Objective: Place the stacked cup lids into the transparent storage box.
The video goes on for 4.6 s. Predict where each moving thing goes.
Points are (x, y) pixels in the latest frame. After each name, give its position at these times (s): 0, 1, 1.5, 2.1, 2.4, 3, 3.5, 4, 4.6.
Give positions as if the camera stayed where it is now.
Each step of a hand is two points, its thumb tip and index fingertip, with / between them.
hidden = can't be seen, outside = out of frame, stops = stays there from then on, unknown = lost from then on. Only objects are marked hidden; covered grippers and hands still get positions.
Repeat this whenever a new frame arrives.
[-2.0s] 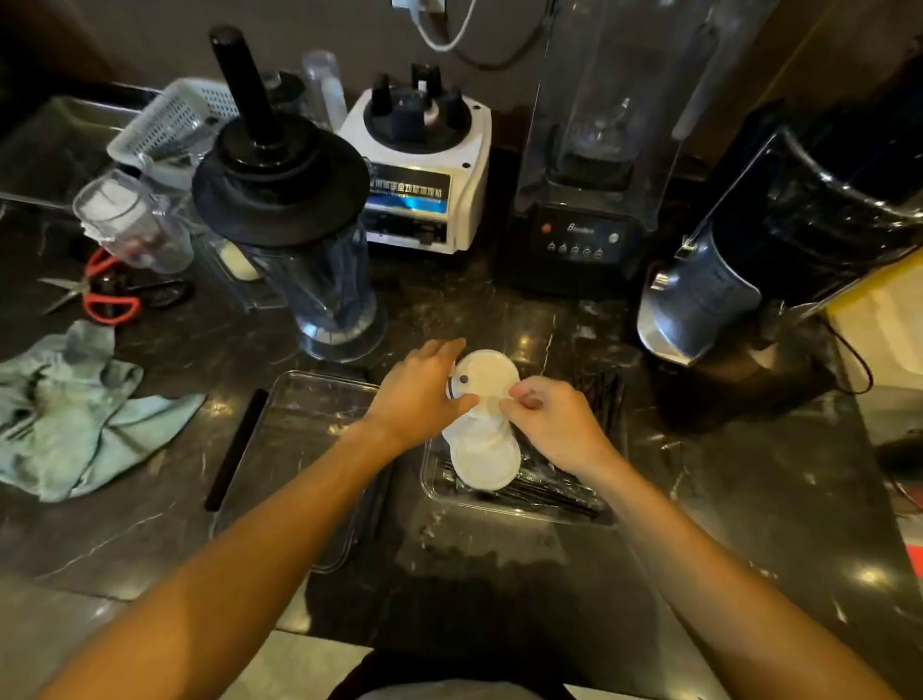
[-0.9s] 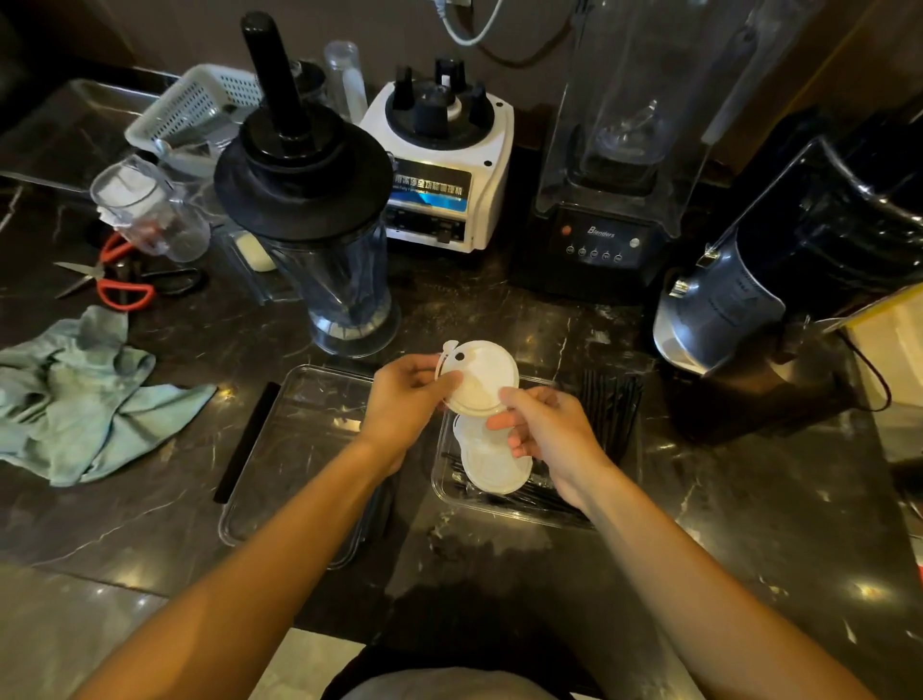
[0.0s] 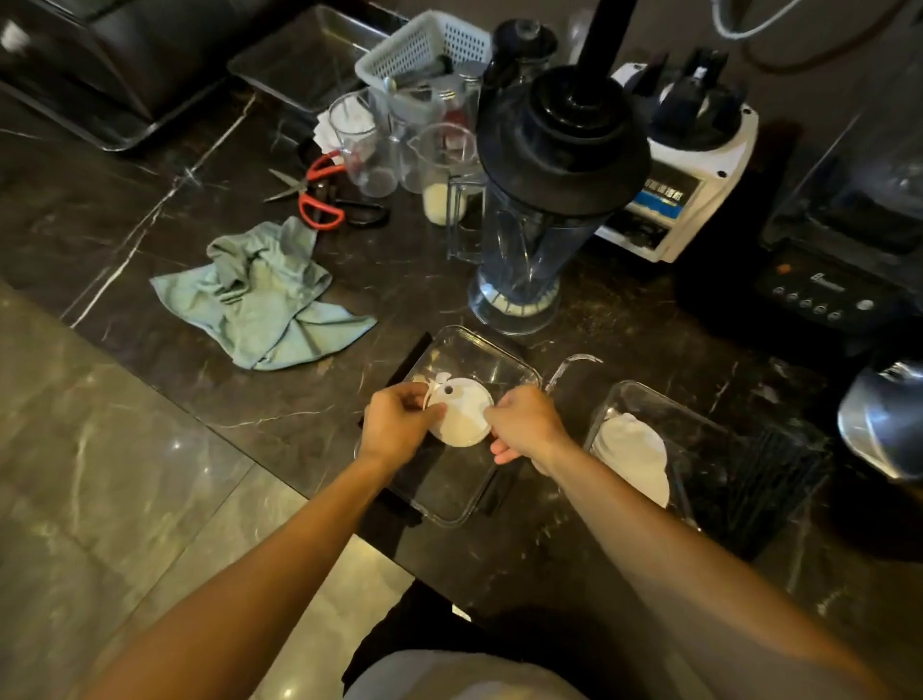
stack of white cup lids: (632, 456) (638, 477) (644, 480) (658, 502) (666, 504) (660, 488) (657, 470) (645, 470) (647, 472)
left hand: (441, 408)/(436, 395) (628, 444)/(625, 434) (630, 467)/(647, 428) (629, 478)/(621, 468) (637, 481)/(626, 465) (683, 450)/(667, 452) (655, 433)/(661, 434) (642, 431)/(657, 437) (646, 435)/(658, 441)
right hand: (489, 411)/(493, 415) (664, 421)/(670, 455) (657, 442)/(658, 453) (691, 491)/(684, 486) (707, 491)/(695, 484) (695, 478)/(681, 472) (698, 449)/(685, 459) (687, 456)/(678, 456) (692, 456)/(680, 451)

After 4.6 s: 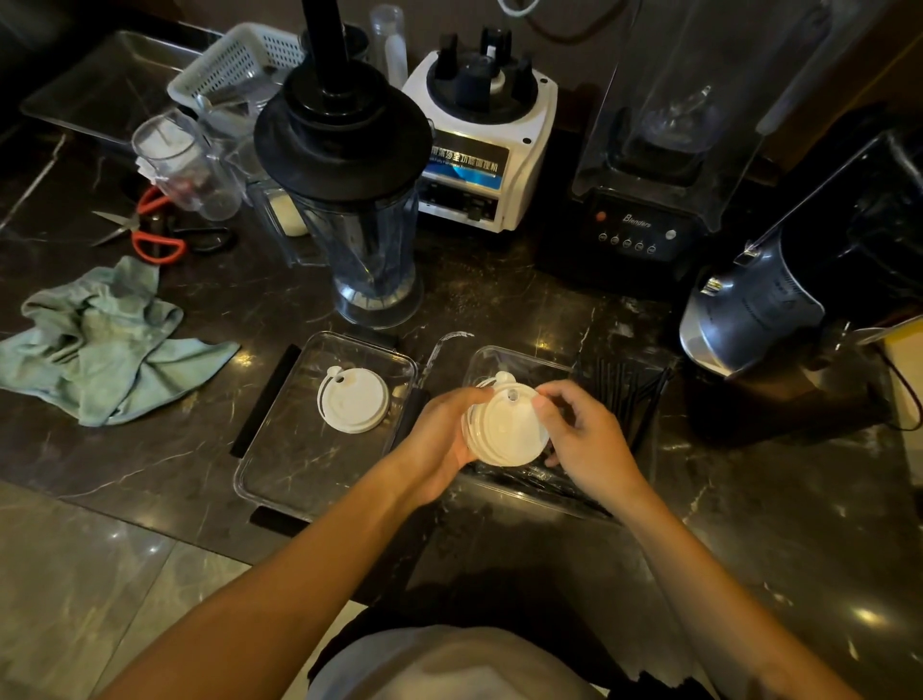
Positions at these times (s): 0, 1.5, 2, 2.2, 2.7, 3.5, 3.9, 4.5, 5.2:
stack of white cup lids: (508, 426) (441, 416) (450, 408) (461, 399) (469, 398) (376, 405) (352, 411) (342, 437) (351, 395)
white plastic cup lid: hidden (502, 419) (507, 420) (521, 398) (513, 386) (375, 405) (349, 411) (339, 437) (348, 395)
left hand: (491, 391)/(512, 395) (430, 400)/(435, 398) (437, 394)/(442, 388) (445, 391)/(452, 383) (459, 388)/(467, 385) (349, 391)/(369, 386) (306, 371)/(342, 369) (309, 408)/(334, 411) (327, 399)/(327, 400)
right hand: (539, 401)/(529, 399) (495, 429)/(516, 405) (502, 416)/(512, 408) (533, 388)/(534, 392) (531, 371)/(520, 367) (383, 379)/(383, 369) (358, 385)/(362, 378) (354, 413)/(358, 403) (360, 366)/(368, 358)

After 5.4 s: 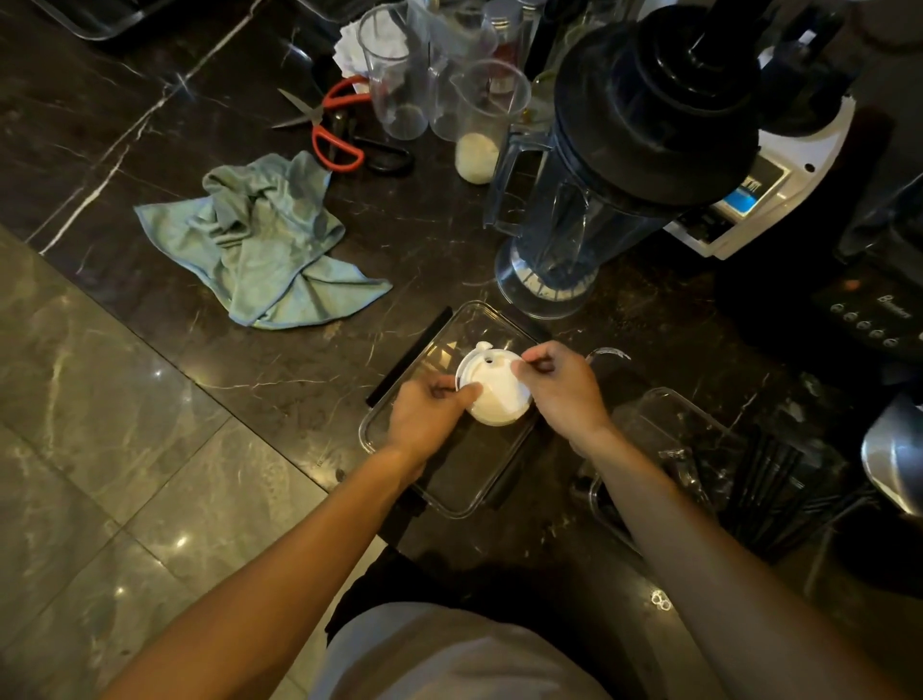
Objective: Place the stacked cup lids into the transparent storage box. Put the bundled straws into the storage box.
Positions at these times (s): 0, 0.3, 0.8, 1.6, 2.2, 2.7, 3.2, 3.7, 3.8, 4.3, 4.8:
bundle of black straws: (779, 494) (779, 494) (779, 494) (740, 497) (728, 485) (708, 479) (770, 493) (781, 503) (771, 500) (750, 498) (757, 500)
plastic-wrapped black stirrers: (678, 473) (678, 473) (678, 473) (697, 532) (674, 536) (674, 536) (674, 536) (702, 526) (706, 525) (737, 532) (749, 572)
left hand: (477, 387)/(471, 386) (488, 390)/(464, 379) (492, 382)/(462, 366) (712, 530)/(718, 502) (768, 505)/(736, 485) (739, 486)/(741, 484) (687, 512)/(688, 508) (651, 492)/(651, 478) (637, 488)/(656, 462) (648, 502)/(655, 477) (647, 496)/(662, 482)
right hand: (517, 364)/(522, 357) (520, 367)/(524, 361) (530, 357)/(538, 348) (776, 546)/(787, 536) (729, 517)/(759, 523) (703, 492)/(711, 484) (791, 475)/(772, 498) (800, 495)/(769, 497) (790, 495)/(759, 502) (759, 487)/(738, 496) (771, 491)/(748, 498)

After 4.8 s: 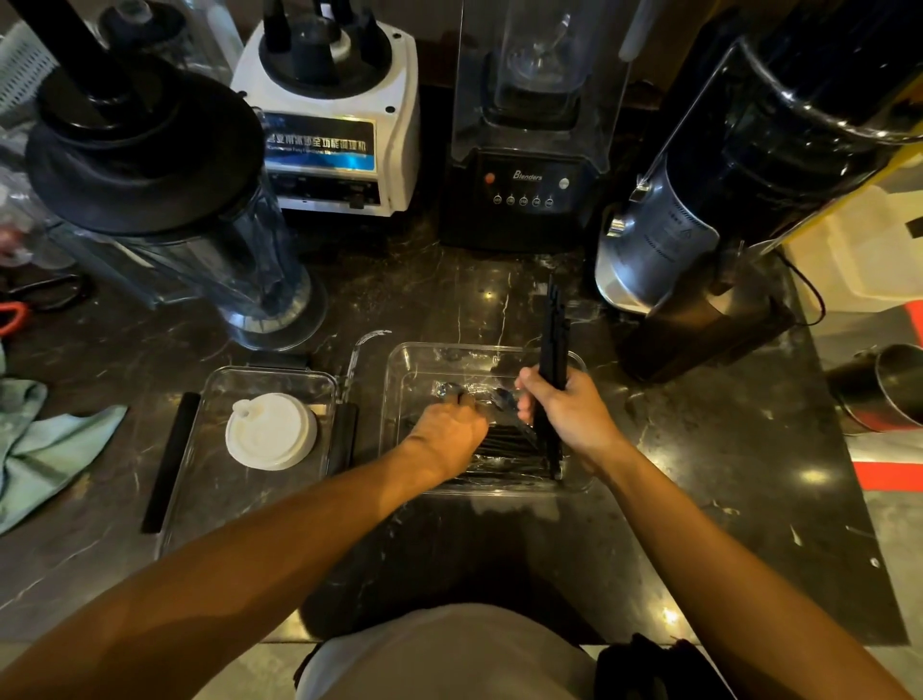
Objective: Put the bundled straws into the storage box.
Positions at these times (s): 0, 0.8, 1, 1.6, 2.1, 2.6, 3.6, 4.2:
bundle of black straws: (551, 378) (603, 342) (600, 343) (533, 363) (523, 365) (530, 381) (562, 366) (571, 371)
plastic-wrapped black stirrers: (490, 407) (490, 407) (490, 407) (490, 407) (490, 407) (480, 440) (503, 412) (503, 412)
left hand: (461, 436)/(471, 415) (444, 407)/(433, 411) (454, 395)/(441, 412) (494, 440)/(488, 428) (497, 420)/(499, 413) (467, 473)/(474, 417) (472, 455)/(468, 416) (492, 450)/(485, 402)
right hand: (523, 372)/(515, 388) (573, 319)/(556, 334) (569, 321)/(560, 340) (487, 361)/(495, 376) (491, 353)/(494, 365) (512, 358)/(510, 364) (545, 346)/(543, 349) (553, 351)/(551, 355)

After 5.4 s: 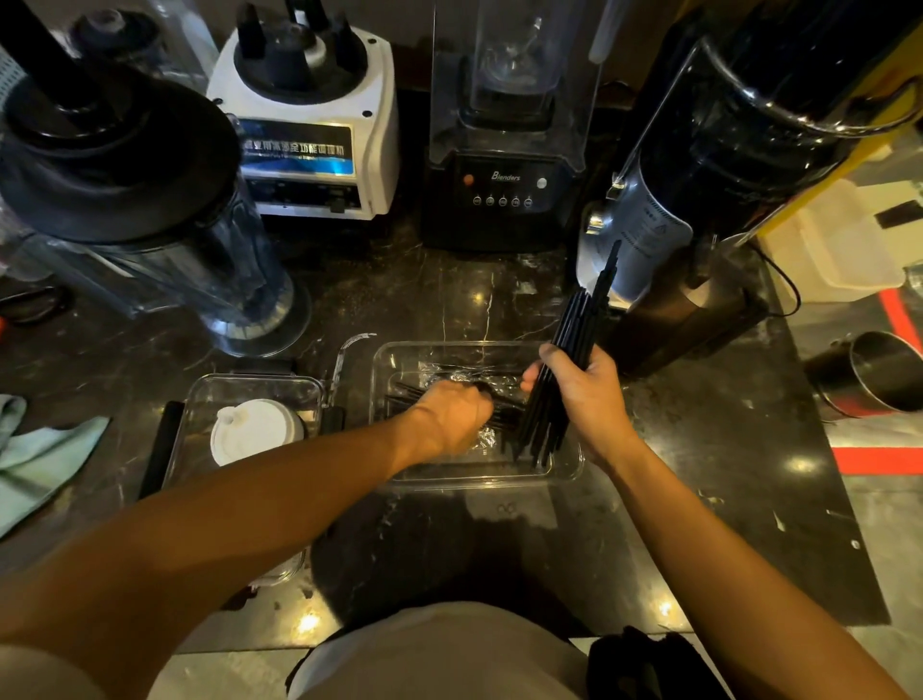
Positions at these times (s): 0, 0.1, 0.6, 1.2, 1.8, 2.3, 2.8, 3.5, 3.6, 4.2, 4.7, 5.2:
bundle of black straws: (564, 368) (570, 363) (600, 335) (535, 374) (351, 407) (133, 488) (132, 519) (160, 520) (158, 519) (138, 523) (143, 523) (144, 555)
left hand: (474, 415)/(478, 407) (482, 415)/(482, 403) (486, 393)/(480, 400) (471, 335)/(475, 343) (360, 356)/(360, 363) (139, 438)/(136, 453) (179, 493)/(144, 488) (195, 501)/(157, 497) (196, 503)/(149, 492) (192, 500)/(146, 492) (181, 496)/(153, 507) (135, 481)/(121, 491)
right hand: (544, 347)/(542, 352) (550, 339)/(547, 340) (580, 311)/(576, 314) (507, 342)/(507, 347) (341, 431)/(325, 410) (171, 515)/(150, 468) (186, 512)/(172, 512) (216, 525)/(207, 498) (207, 531)/(185, 515) (171, 559)/(176, 531) (214, 554)/(202, 510) (205, 593)/(205, 576)

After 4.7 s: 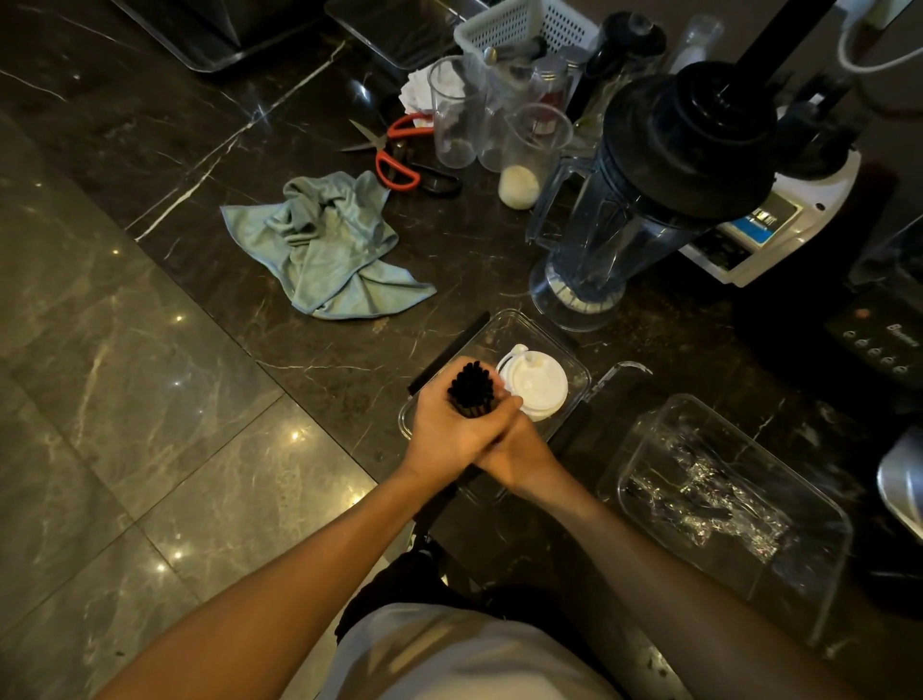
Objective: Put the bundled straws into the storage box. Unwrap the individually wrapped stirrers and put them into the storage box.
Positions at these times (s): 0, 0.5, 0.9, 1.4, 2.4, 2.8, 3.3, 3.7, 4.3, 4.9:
bundle of black straws: (473, 391) (468, 415) (458, 406) (475, 431) (478, 438) (481, 438) (483, 435) (488, 436) stops
left hand: (513, 394)/(494, 387) (484, 358)/(468, 356) (468, 355)/(447, 356) (474, 424)/(484, 386) (473, 471)/(480, 392) (452, 458)/(484, 392) (442, 450)/(486, 390) (446, 452)/(494, 385) (558, 417)/(580, 358) (696, 535)/(688, 501)
right hand: (464, 444)/(468, 404) (462, 471)/(466, 458) (468, 453)/(473, 434) (479, 461)/(489, 432) (477, 478)/(510, 438) (479, 479)/(519, 432) (480, 479)/(527, 430) (483, 481)/(530, 433) (613, 433)/(639, 410) (717, 554)/(710, 515)

